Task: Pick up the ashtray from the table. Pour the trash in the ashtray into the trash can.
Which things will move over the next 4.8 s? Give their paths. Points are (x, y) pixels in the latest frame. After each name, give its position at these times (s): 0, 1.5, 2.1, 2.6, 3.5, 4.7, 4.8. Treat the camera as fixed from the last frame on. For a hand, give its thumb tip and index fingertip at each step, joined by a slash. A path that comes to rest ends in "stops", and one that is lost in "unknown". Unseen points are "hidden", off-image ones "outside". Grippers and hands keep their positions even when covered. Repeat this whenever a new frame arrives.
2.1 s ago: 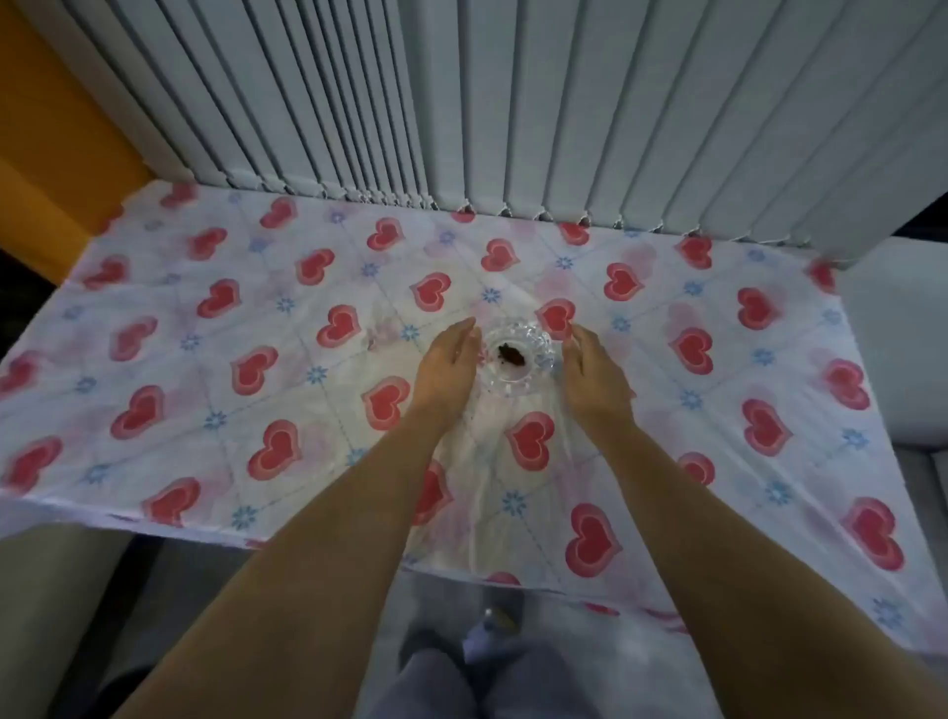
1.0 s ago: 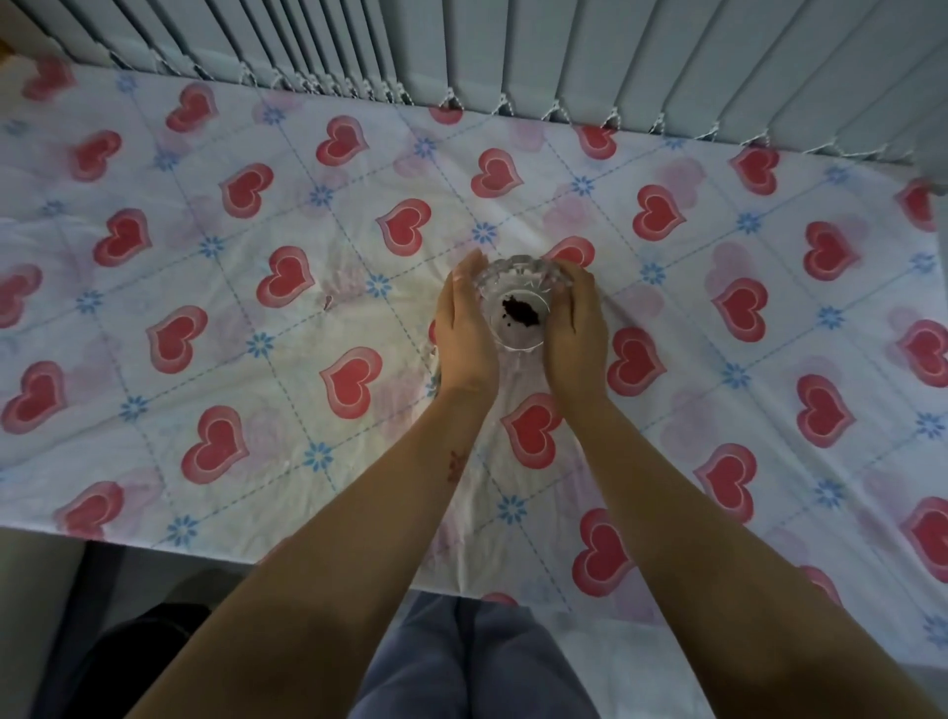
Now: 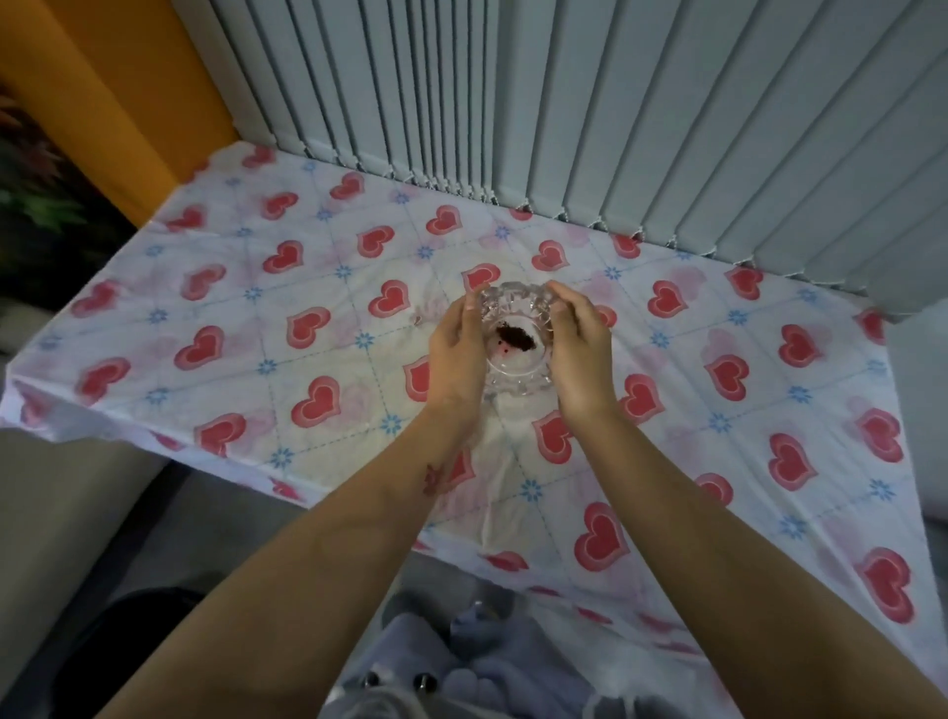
clear glass ashtray: (517, 338) outside outside (110, 688) (147, 655) (162, 646) (168, 640)
left hand: (476, 300)/(491, 291) outside outside outside/(61, 713) outside stops
right hand: (558, 302)/(547, 283) outside outside (102, 662)/(86, 666) (134, 632)/(125, 629) (144, 628)/(130, 631) (149, 623)/(132, 626)

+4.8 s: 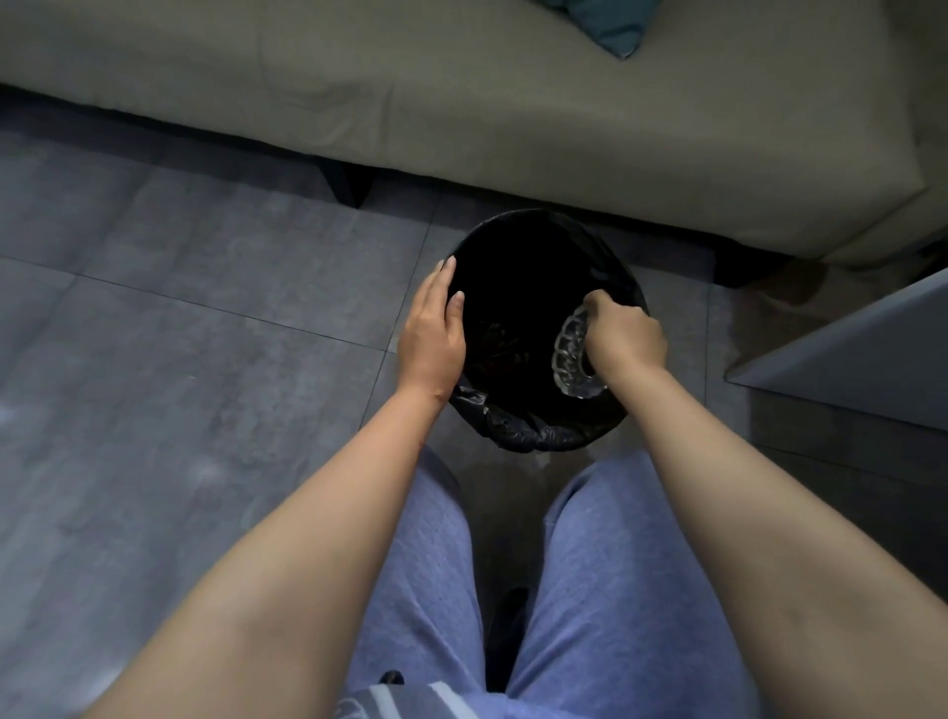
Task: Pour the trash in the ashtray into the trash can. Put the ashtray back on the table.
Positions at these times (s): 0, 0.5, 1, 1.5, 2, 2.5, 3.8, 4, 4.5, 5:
clear glass ashtray: (578, 351) (569, 347) (577, 336) (579, 315) (559, 314) (544, 320) hidden hidden hidden hidden
left hand: (456, 295)/(448, 260) (447, 295)/(435, 261) (445, 295)/(433, 261) (431, 314)/(416, 283) (508, 270)/(512, 254) (500, 277)/(513, 266) unknown
right hand: (614, 317)/(594, 292) (605, 310)/(593, 291) (611, 296)/(603, 282) (631, 296)/(620, 279) (610, 296)/(597, 279) (592, 299)/(582, 277) unknown

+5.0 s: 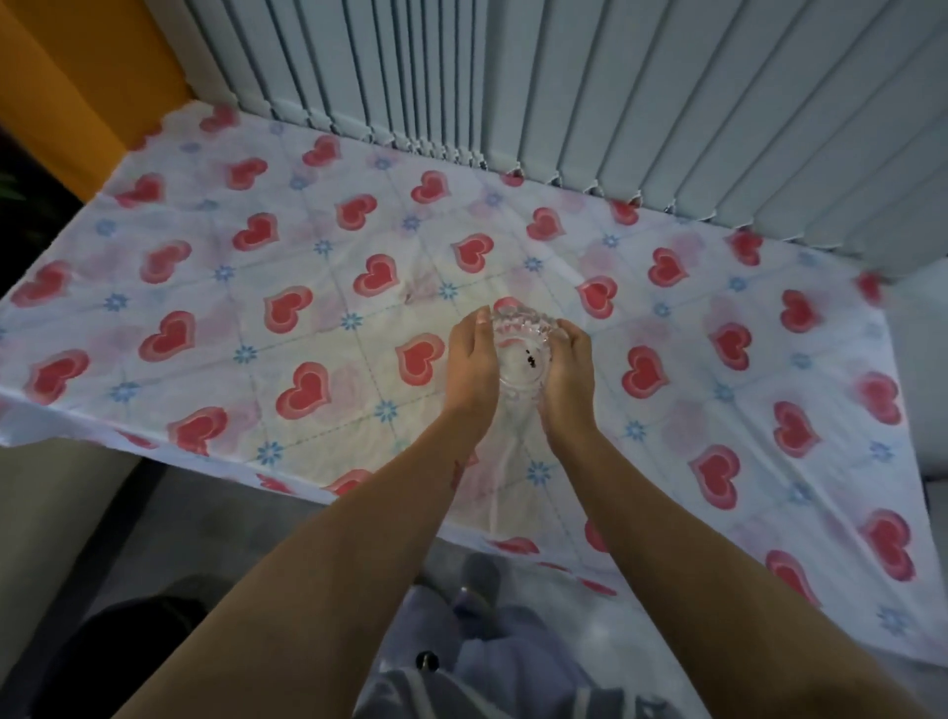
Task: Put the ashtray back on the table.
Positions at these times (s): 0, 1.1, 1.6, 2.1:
clear glass ashtray: (521, 350) (536, 337) (538, 332) (554, 288)
left hand: (482, 313)/(488, 308) (527, 338)/(497, 296) (521, 364)/(499, 301) (541, 318)/(516, 259)
right hand: (550, 327)/(545, 319) (562, 344)/(590, 322) (560, 352)/(587, 323) (576, 308)/(603, 280)

